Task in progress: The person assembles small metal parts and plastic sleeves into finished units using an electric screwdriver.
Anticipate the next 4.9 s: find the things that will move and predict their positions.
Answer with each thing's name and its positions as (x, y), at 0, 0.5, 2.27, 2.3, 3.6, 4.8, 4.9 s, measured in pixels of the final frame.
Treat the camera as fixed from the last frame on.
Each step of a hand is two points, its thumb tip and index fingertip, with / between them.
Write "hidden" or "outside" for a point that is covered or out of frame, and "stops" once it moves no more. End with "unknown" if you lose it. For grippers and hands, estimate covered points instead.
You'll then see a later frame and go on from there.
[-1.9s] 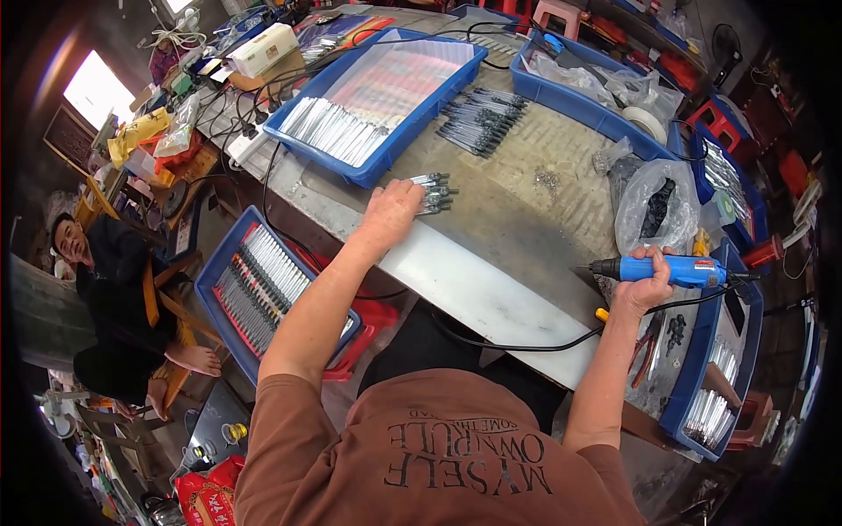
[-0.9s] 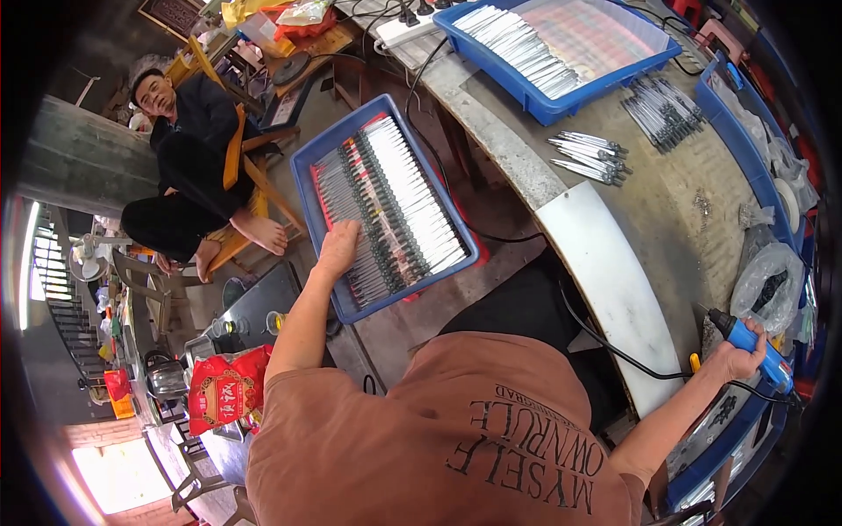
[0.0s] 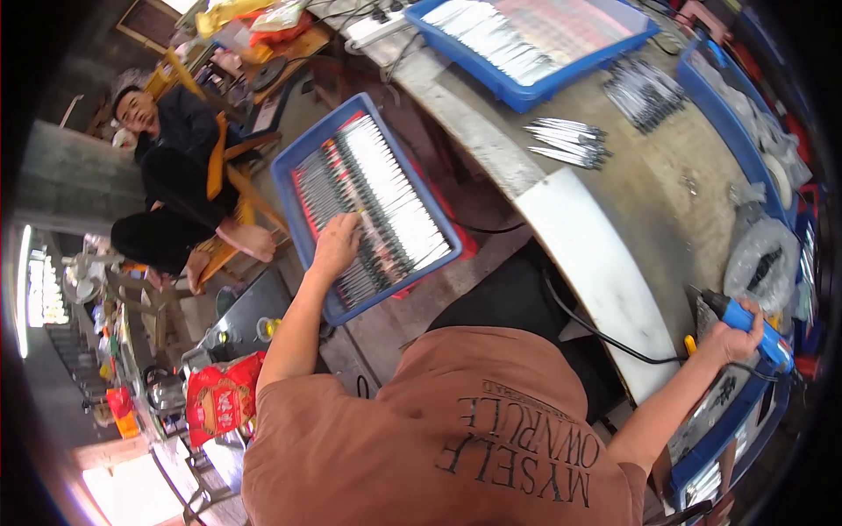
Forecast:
bunch of silver pens: hidden (552, 155) (538, 155) (525, 159) (332, 253) hidden hidden
left hand: (360, 233)/(360, 221) (540, 169)/(544, 159) (551, 161)/(553, 145) (532, 166)/(534, 149) (345, 244)/(344, 236) (561, 155)/(564, 146) (561, 156)/(563, 146)

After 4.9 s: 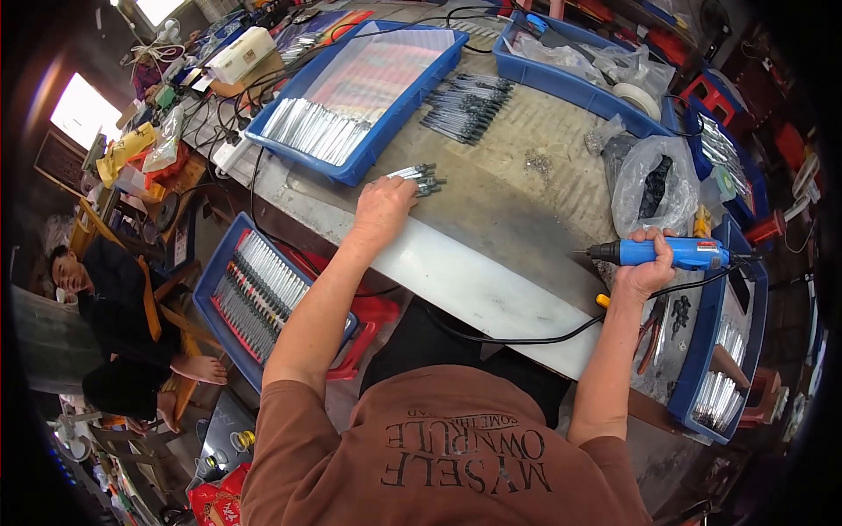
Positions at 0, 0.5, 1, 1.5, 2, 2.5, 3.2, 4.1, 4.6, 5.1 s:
bunch of silver pens: (407, 191) (407, 197) (318, 262) (259, 343) (265, 347) hidden hidden hidden hidden hidden
bunch of silver pens: hidden hidden hidden hidden hidden hidden (410, 185) (293, 279) (259, 345) (260, 346)
left hand: (414, 201)/(412, 192) (417, 202)/(413, 193) (325, 267)/(318, 256) (266, 337)/(262, 333) (273, 342)/(269, 338) (292, 305)/(289, 297) (401, 195)/(396, 185) (303, 281)/(297, 274) (268, 339)/(262, 336) (265, 341)/(266, 334)
right hand: (659, 235)/(666, 228) (659, 234)/(666, 227) (666, 229)/(670, 225) (677, 228)/(676, 224) (677, 227)/(675, 225) (662, 230)/(668, 224) (655, 232)/(661, 225) (668, 229)/(671, 225) (675, 226)/(672, 225) (675, 227)/(673, 226)

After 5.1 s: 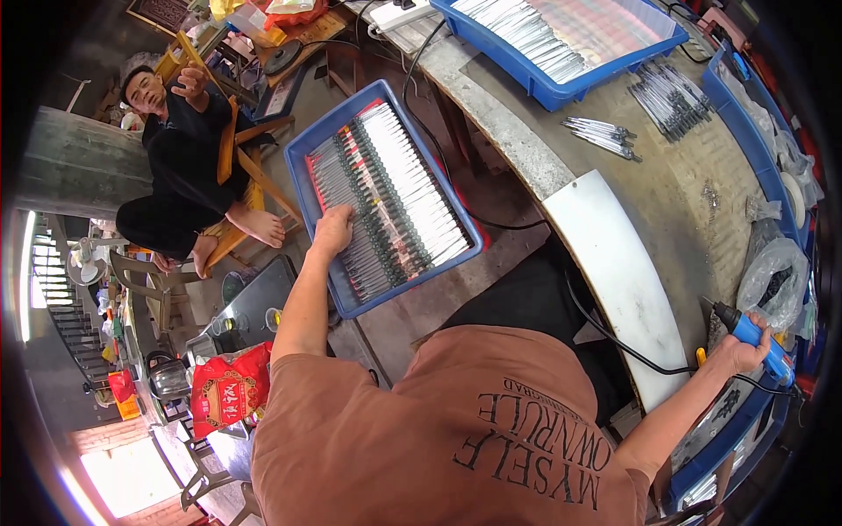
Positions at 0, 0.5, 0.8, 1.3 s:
left hand: (349, 221)/(353, 214) (349, 224)/(359, 204) (408, 197)/(417, 177) (591, 145)/(597, 139)

